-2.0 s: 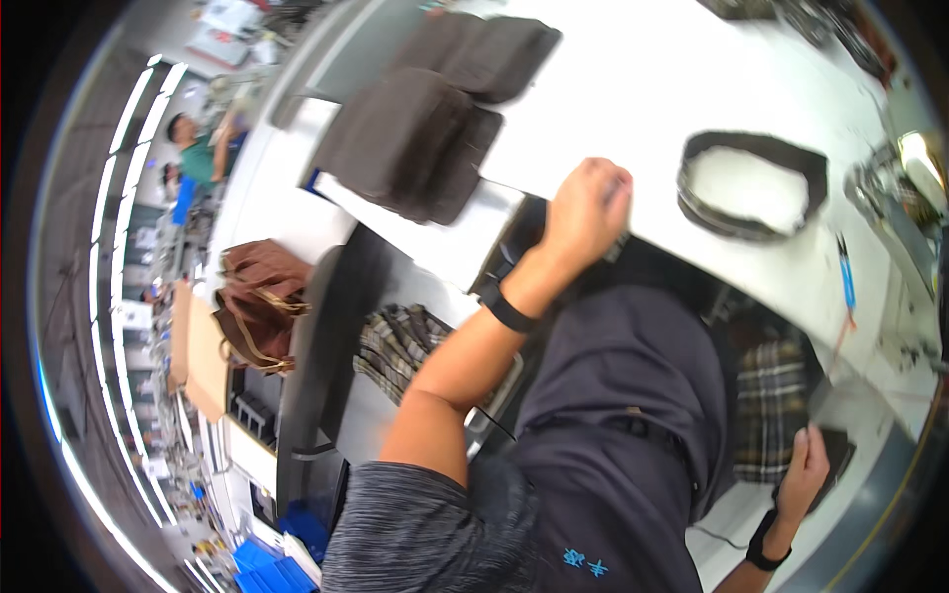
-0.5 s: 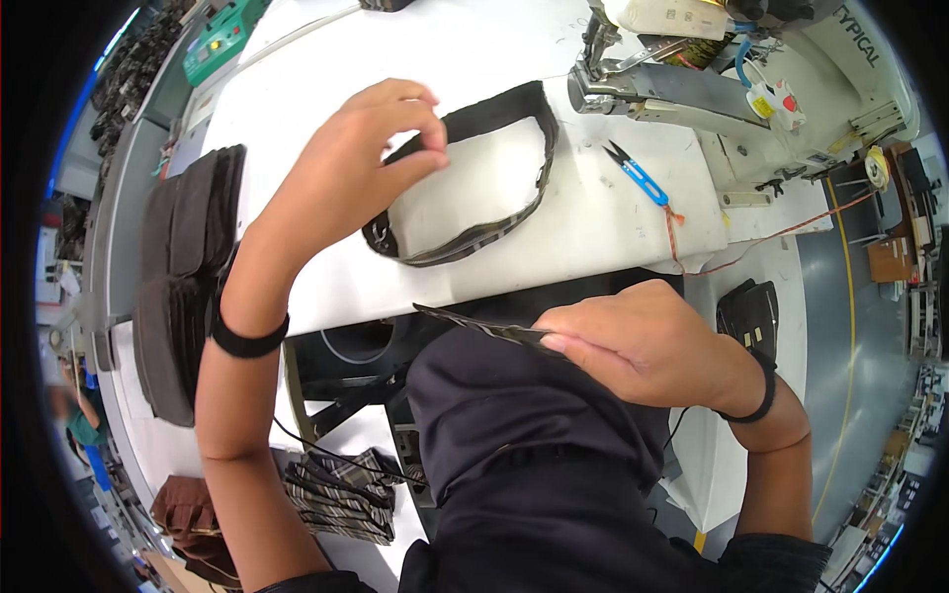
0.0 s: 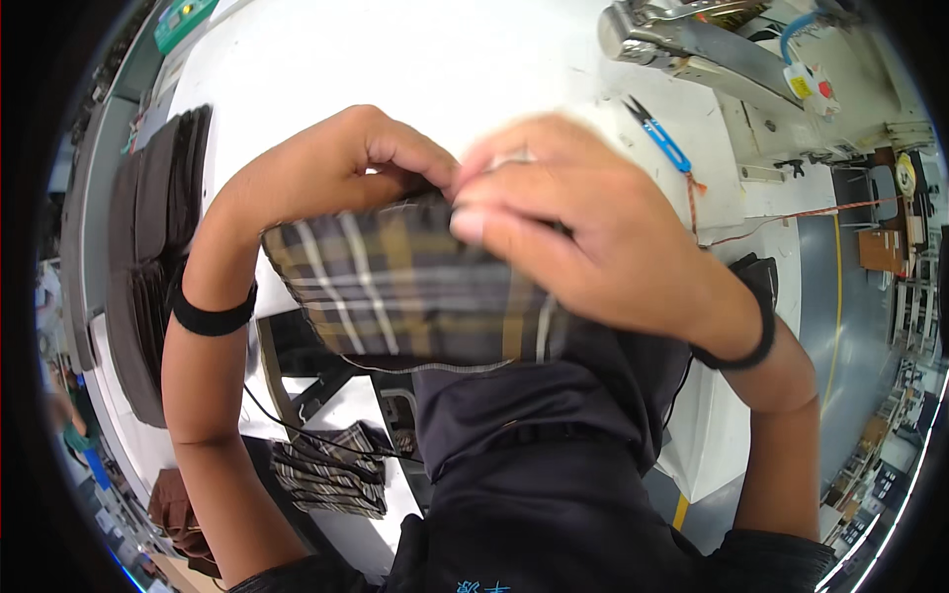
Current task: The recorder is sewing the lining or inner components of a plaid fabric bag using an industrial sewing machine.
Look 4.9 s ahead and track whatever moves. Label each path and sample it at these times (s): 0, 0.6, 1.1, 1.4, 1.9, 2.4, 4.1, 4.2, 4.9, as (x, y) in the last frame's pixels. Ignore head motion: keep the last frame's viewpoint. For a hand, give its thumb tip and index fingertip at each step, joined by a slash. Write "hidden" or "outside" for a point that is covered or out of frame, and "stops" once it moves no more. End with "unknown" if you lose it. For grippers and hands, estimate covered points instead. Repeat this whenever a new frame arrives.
plaid fabric panel: (415, 289) (465, 255) (467, 255) (466, 257) (466, 256) (470, 271) (463, 241) stops
dark zippered gusset loop: (423, 190) (398, 337) (393, 330) (393, 332) (394, 328) (412, 325) (388, 328) stops
left hand: (386, 181)/(452, 184) (428, 185)/(432, 179) (426, 180)/(427, 170) (431, 184)/(426, 175) (428, 180)/(432, 173) (421, 202)/(439, 187) (411, 179)/(415, 168) stops
right hand: (474, 231)/(473, 212) (494, 183)/(499, 177) (498, 187)/(517, 185) (498, 183)/(518, 182) (505, 193)/(522, 185) (593, 280)/(622, 284) (557, 187)/(564, 186) (557, 187)/(563, 186) (559, 190)/(572, 182)

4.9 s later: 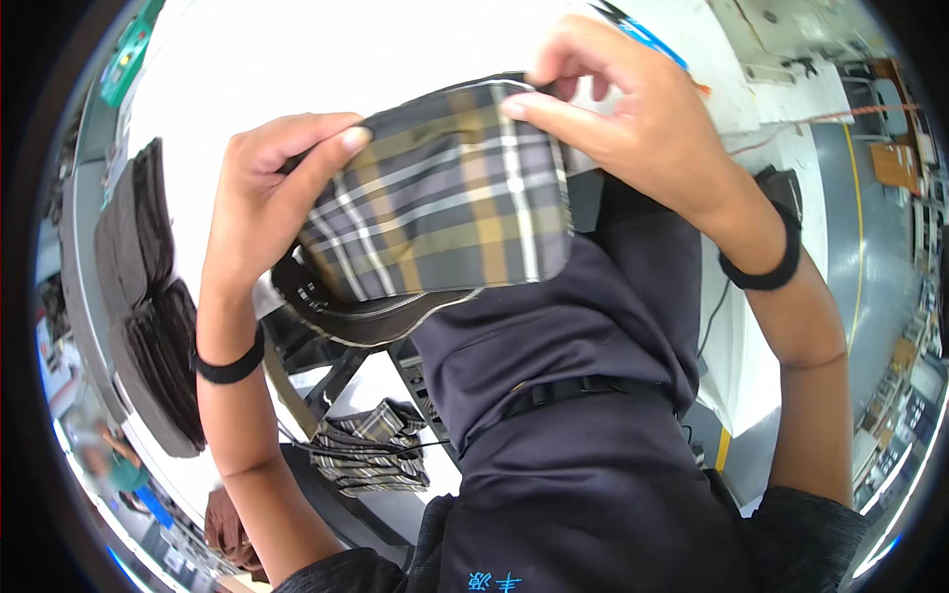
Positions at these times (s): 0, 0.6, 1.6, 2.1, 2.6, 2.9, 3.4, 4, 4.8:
plaid fabric panel: (437, 196) (455, 200) (487, 191) (500, 189) (532, 183) (521, 167) (497, 16) outside outside
dark zippered gusset loop: (356, 316) (385, 299) (403, 282) (413, 274) (441, 268) (444, 269) (332, 7) outside (524, 41)
left hand: (353, 141)/(359, 127) (379, 120)/(384, 112) (425, 97)/(433, 90) (410, 75)/(424, 103) (412, 86)/(442, 59) (406, 72)/(423, 45) outside outside outside
right hand: (518, 109)/(536, 98) (493, 134)/(503, 124) (527, 119)/(557, 128) (536, 116)/(539, 106) (582, 156)/(589, 118) (570, 130)/(578, 93) outside outside outside

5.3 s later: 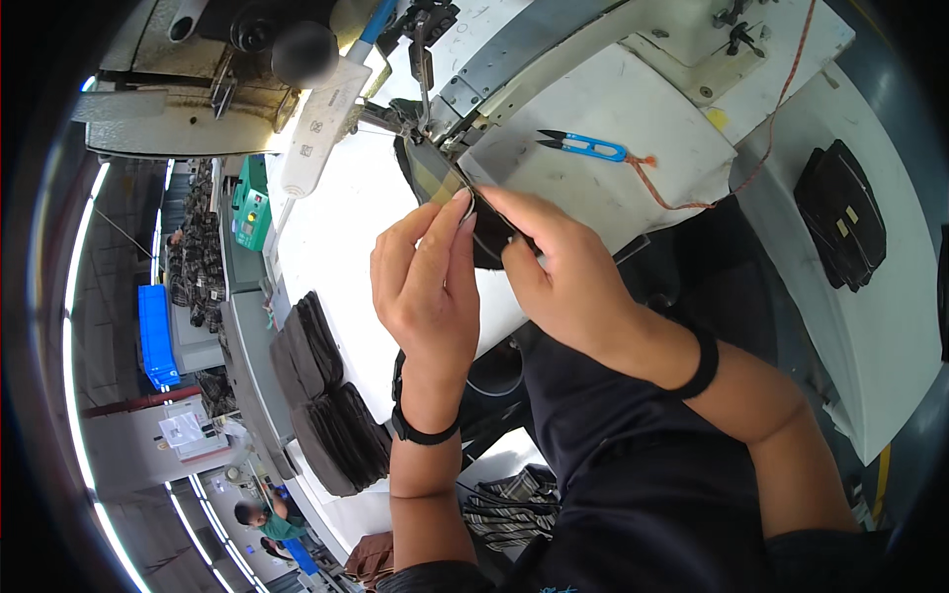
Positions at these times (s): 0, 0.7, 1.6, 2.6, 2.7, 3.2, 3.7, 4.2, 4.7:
plaid fabric panel: (434, 175) (428, 164) (415, 154) (408, 141) (410, 140) (407, 150) (401, 165) (414, 171) (412, 167)
dark zippered gusset loop: (489, 237) (482, 209) (449, 228) (444, 223) (454, 229) (478, 212) (482, 202) (483, 229) (465, 228)
left hand: (465, 224)/(459, 199) (462, 197)/(446, 175) (420, 177)/(407, 161) (415, 172)/(421, 151) (421, 173)/(425, 156) (440, 165)/(434, 157) (459, 198)/(443, 170) (458, 216)/(449, 187) (438, 213)/(431, 187)
right hand: (514, 237)/(483, 189) (507, 222)/(468, 173) (459, 202)/(475, 203) (443, 174)/(456, 183) (444, 176)/(455, 183) (452, 178)/(453, 181) (480, 196)/(460, 173) (494, 216)/(468, 192) (484, 216)/(461, 193)

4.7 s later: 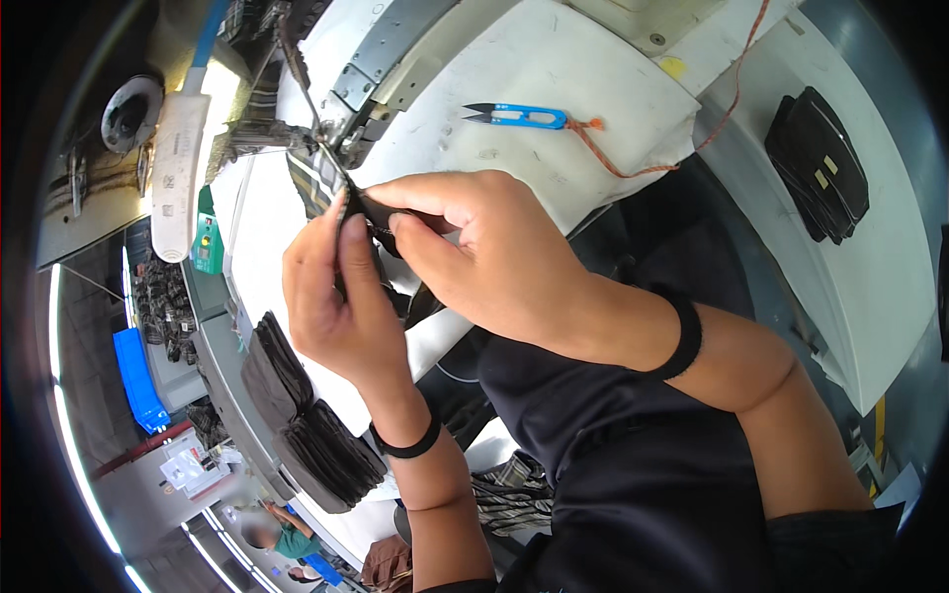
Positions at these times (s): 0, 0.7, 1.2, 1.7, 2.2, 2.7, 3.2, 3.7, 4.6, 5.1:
plaid fabric panel: (316, 181) (316, 173) (313, 155) (320, 157) (280, 160) (314, 151) hidden hidden (345, 236) (345, 235)
dark zippered gusset loop: (385, 237) (408, 234) (392, 220) (397, 245) (386, 251) (369, 278) (374, 281) (393, 292) (479, 293) (489, 313)
left hand: (356, 225)/(341, 199) (369, 207)/(348, 185) (348, 185)/(333, 166) (330, 199)/(313, 186) (290, 228)/(315, 179) (275, 215)/(313, 165) (280, 213)/(312, 164) (296, 217)/(321, 162) (455, 314)/(437, 255) (462, 311)/(436, 264)
right hand: (402, 222)/(375, 199) (400, 193)/(373, 163) (393, 191)/(372, 162) (362, 202)/(407, 202) (356, 183)/(396, 184) (348, 179)/(365, 184) (349, 178)/(363, 178) (354, 175)/(363, 174) (474, 275)/(437, 233) (478, 278)/(442, 237)

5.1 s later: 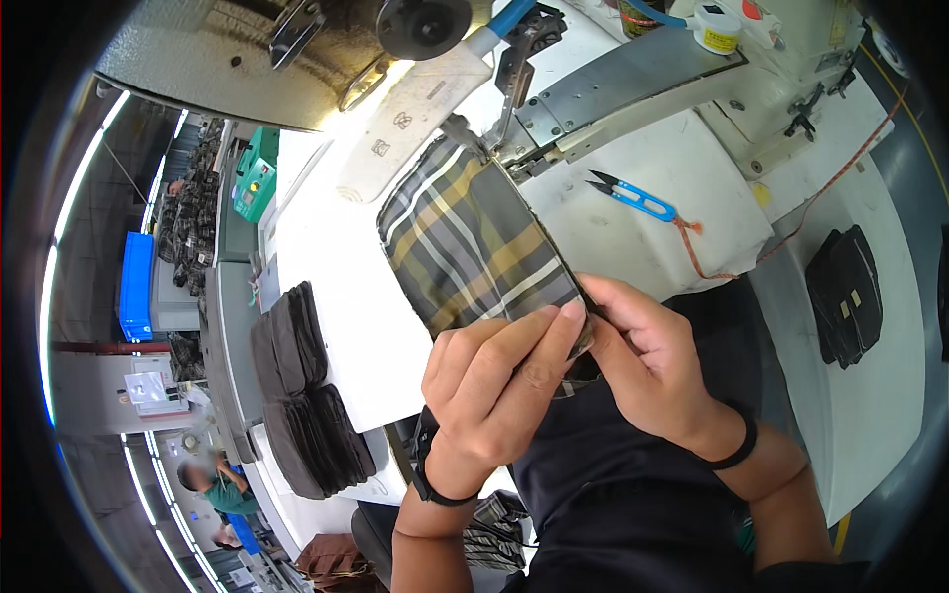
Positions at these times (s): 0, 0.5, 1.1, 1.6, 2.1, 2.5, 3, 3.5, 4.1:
plaid fabric panel: (474, 245) (464, 206) (490, 193) (492, 180) (466, 161) (484, 166) (469, 152) (448, 170) (454, 170)
dark zippered gusset loop: (586, 356) (544, 304) (509, 244) (494, 254) (478, 220) (468, 242) (500, 261) (497, 244) (502, 254)
left hand: (561, 348)/(565, 302) (531, 268)/(535, 230) (493, 214)/(495, 181) (479, 207)/(489, 180) (447, 191)/(466, 169) (436, 194)/(477, 174) (474, 191)/(480, 172) (468, 213)/(468, 184) (476, 203)/(471, 179)
right hand: (581, 324)/(559, 279) (549, 257)/(531, 227) (523, 217)/(519, 202) (512, 212)/(509, 202) (499, 211)/(499, 181) (513, 226)/(505, 192) (514, 210)/(505, 185) (523, 226)/(517, 203) (516, 243)/(503, 214)

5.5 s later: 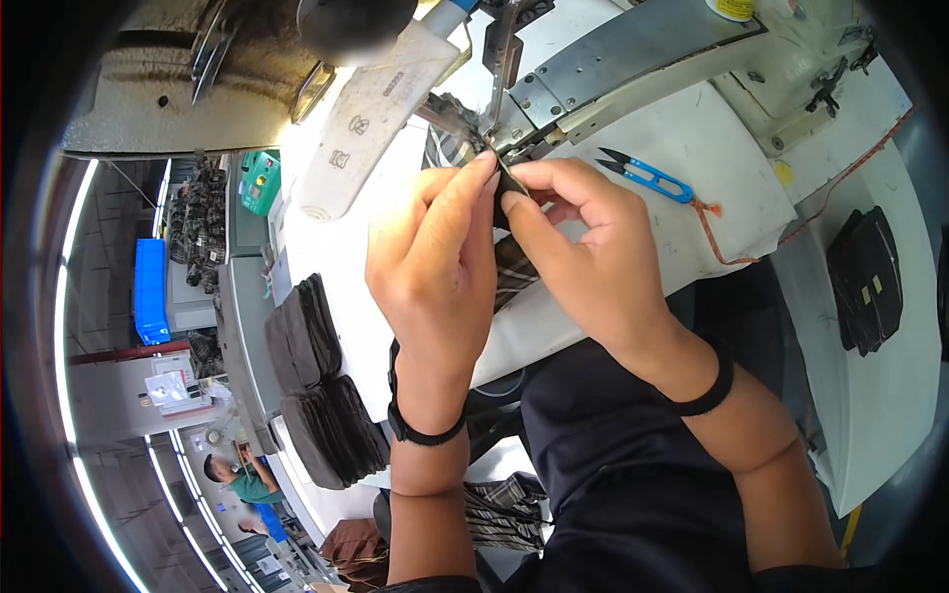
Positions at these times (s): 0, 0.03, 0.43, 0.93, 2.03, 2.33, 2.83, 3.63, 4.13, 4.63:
plaid fabric panel: (452, 148) (452, 146) (474, 153) (466, 142) (458, 143) (450, 138) (446, 151) (504, 264) (501, 264) (486, 264)
dark zippered gusset loop: (509, 252) (508, 252) (496, 208) (497, 226) (485, 222) (482, 336) (543, 342) (551, 376) (518, 390) (537, 376)
left hand: (482, 191)/(484, 161) (482, 188)/(484, 159) (462, 212)/(467, 161) (461, 201)/(477, 166) (453, 198)/(468, 173) (454, 192)/(466, 151) (482, 181)/(473, 163) (471, 273)/(454, 233) (456, 298)/(462, 263) (452, 317)/(433, 267)
right hand: (513, 205)/(510, 175) (510, 205)/(508, 174) (504, 209)/(513, 178) (503, 196)/(515, 173) (491, 195)/(499, 189) (490, 183)/(500, 172) (505, 183)/(492, 199) (512, 212)/(524, 238) (521, 207)/(530, 232) (523, 200)/(524, 216)

